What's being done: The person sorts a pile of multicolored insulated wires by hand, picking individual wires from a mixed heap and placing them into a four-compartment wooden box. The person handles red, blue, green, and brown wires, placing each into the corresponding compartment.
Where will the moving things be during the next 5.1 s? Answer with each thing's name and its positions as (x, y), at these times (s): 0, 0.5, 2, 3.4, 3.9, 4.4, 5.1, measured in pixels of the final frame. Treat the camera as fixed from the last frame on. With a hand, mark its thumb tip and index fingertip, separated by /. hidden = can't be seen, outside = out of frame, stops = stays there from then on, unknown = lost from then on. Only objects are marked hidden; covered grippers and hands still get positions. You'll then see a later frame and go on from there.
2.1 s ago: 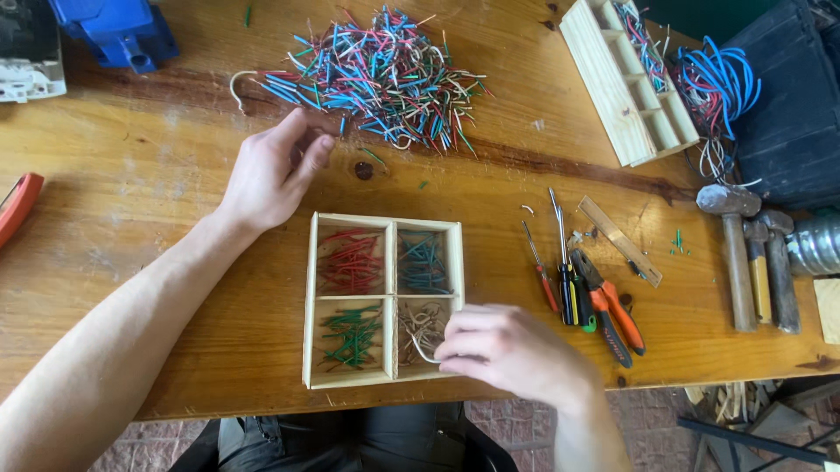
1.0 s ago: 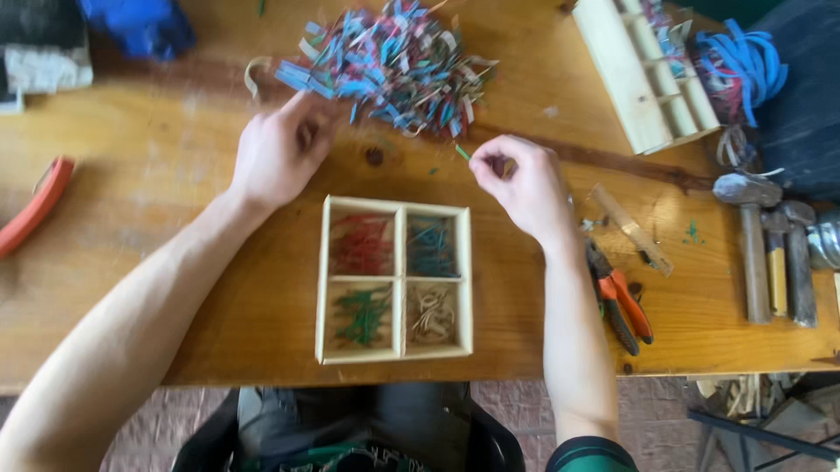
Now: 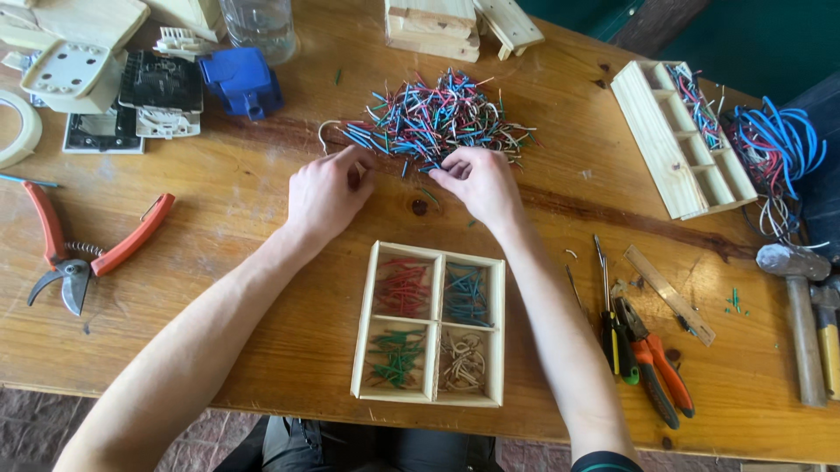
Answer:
blue wire piece: hidden hidden hidden (501, 179) (527, 183) hidden hidden
left hand: (373, 176)/(368, 168) (372, 177)/(368, 172) (375, 179)/(370, 173) (380, 189)/(378, 179) stops
right hand: (435, 176)/(440, 167) (432, 160)/(434, 155) (509, 227)/(504, 226) (510, 187)/(506, 186) (545, 195)/(548, 198) (496, 266)/(494, 270) (480, 177)/(492, 179)

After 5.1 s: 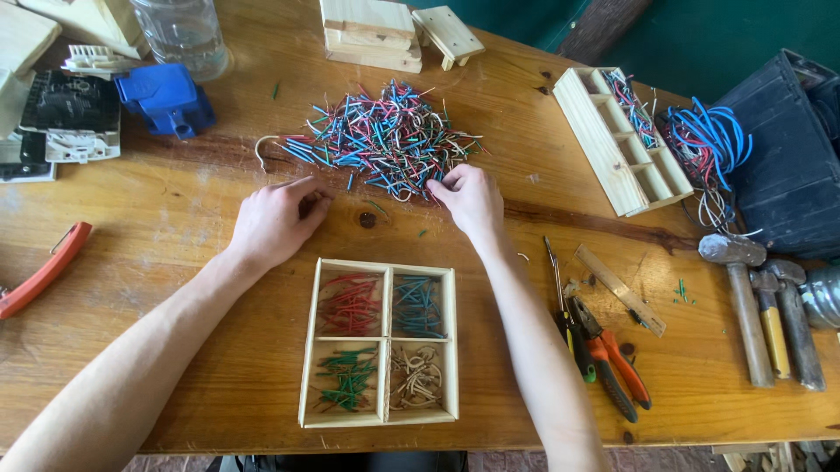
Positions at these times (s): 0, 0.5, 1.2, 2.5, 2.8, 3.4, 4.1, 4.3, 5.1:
blue wire piece: (438, 181) (469, 162) (421, 281) hidden hidden hidden hidden hidden hidden
blue wire piece: hidden hidden hidden hidden (397, 191) (429, 215) hidden hidden hidden
short blue wire: hidden hidden hidden hidden hidden (377, 204) (377, 204) (377, 204) (416, 261)
right hand: (430, 185)/(442, 187) (476, 183)/(480, 185) (443, 285)/(451, 292) (399, 198)/(383, 181) (402, 198)/(405, 197) (447, 224)/(444, 220) (442, 265)/(444, 277) (406, 208)/(397, 195) (422, 261)/(420, 260)

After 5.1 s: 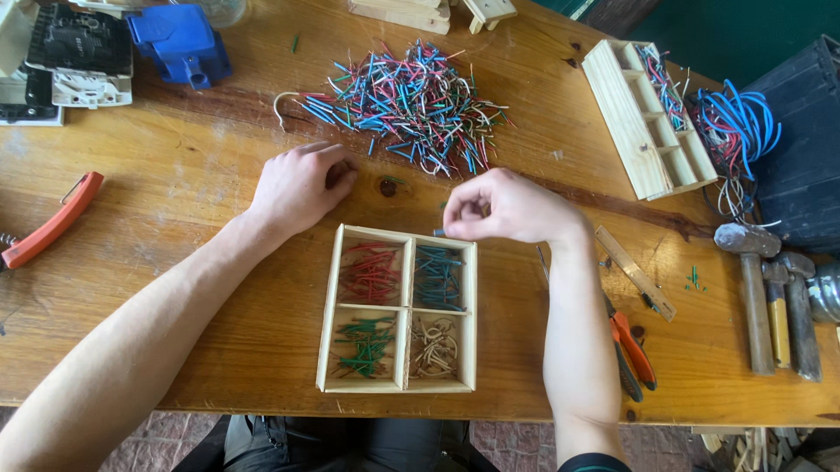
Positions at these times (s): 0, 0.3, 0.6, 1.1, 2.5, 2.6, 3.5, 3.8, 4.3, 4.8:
short blue wire: (398, 147) (398, 147) (395, 152) (429, 197) hidden hidden hidden hidden hidden hidden
left hand: (352, 181)/(348, 170) (352, 180)/(348, 171) (351, 180)/(348, 170) (351, 175)/(349, 165) (364, 190)/(361, 160) (362, 189)/(359, 160) (371, 191)/(372, 167) (373, 194)/(374, 182) (350, 173)/(349, 161) (348, 171)/(349, 163)
right hand: (448, 233)/(446, 233) (444, 239)/(438, 243) (409, 170)/(396, 151) (445, 198)/(436, 198) (413, 173)/(407, 167) (415, 174)/(409, 171) (445, 202)/(435, 195) (411, 173)/(391, 153) (390, 170)/(384, 167) (439, 216)/(433, 216)

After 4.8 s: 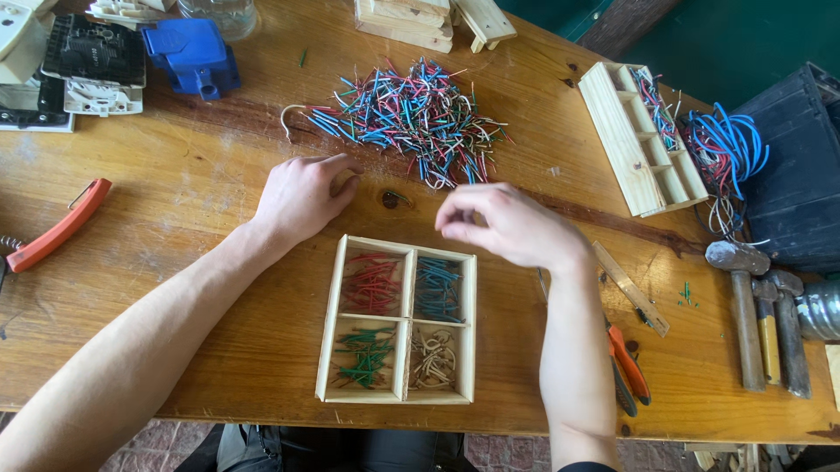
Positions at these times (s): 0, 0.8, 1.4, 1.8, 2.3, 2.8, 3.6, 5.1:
curved green wire: (399, 195) (396, 197) (367, 329) hidden hidden hidden hidden hidden
white wire piece: hidden hidden hidden hidden (472, 179) (488, 188) (486, 201) (486, 201)
right hand: (442, 229)/(436, 228) (401, 208)/(401, 199) (379, 325)/(391, 324) (484, 179)/(481, 172) (473, 194)/(478, 190) (500, 197)/(497, 198) (485, 204)/(487, 197) (412, 314)/(422, 315)

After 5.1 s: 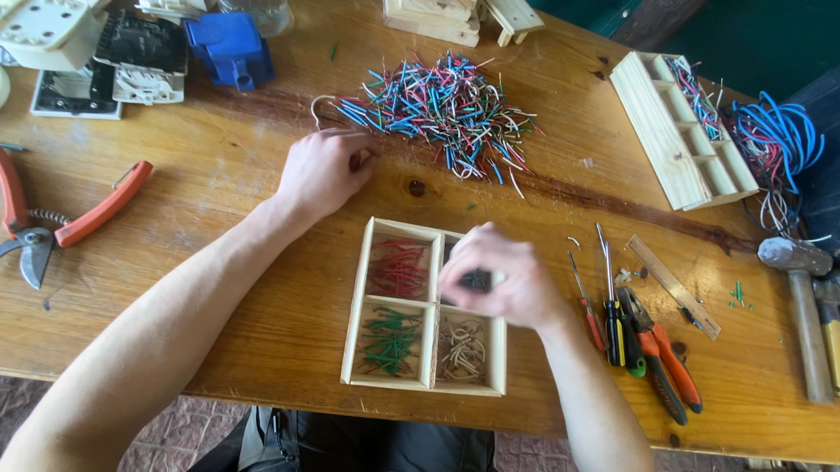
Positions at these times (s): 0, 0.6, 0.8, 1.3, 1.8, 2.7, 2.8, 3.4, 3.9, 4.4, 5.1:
short blue wire: hidden hidden hidden hidden (404, 179) (406, 177) (404, 176) (410, 182) (415, 186) (468, 243) hidden
left hand: (373, 161)/(372, 154) (382, 171)/(380, 160) (381, 170)/(378, 160) (383, 171)/(378, 164) (403, 156)/(402, 166) (400, 181)/(396, 173) (398, 178)/(394, 172) (395, 172)/(394, 165) (410, 191)/(411, 176) (390, 167)/(397, 151) (376, 156)/(383, 142)
right hand: (436, 293)/(447, 295) (445, 170)/(433, 162) (436, 172)/(436, 171) (401, 225)/(395, 226) (456, 153)/(451, 148) (461, 150)/(455, 149) (470, 145)/(462, 146) (412, 216)/(394, 206) (425, 200)/(425, 189) (483, 251)/(487, 253) (506, 173)/(500, 163)

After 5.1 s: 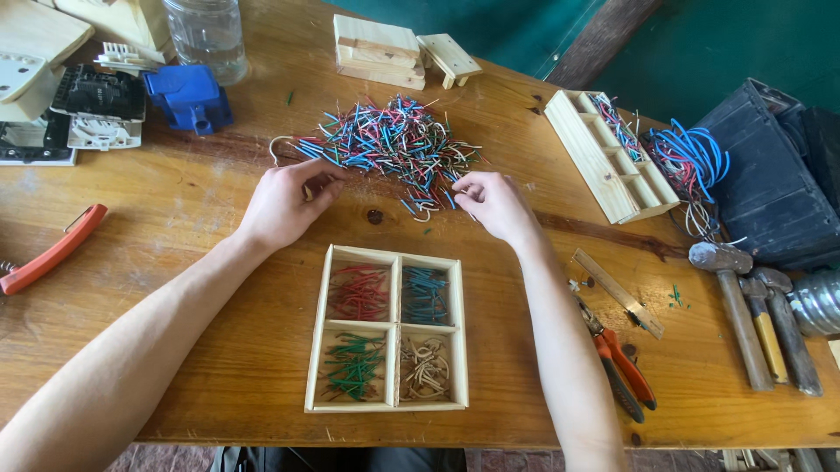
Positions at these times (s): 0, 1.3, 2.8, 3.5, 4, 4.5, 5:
blue wire piece: hidden hidden hidden hidden (433, 204) (453, 257) hidden
left hand: (336, 190)/(342, 178) (337, 200)/(337, 191) (345, 205)/(349, 196) (345, 204)/(350, 195) (337, 200)/(343, 192) stops
right hand: (458, 200)/(452, 192) (442, 257)/(438, 254) (451, 227)/(446, 231) (415, 224)/(414, 209) (434, 215)/(433, 203) (460, 262)/(450, 255) (448, 191)/(439, 179)

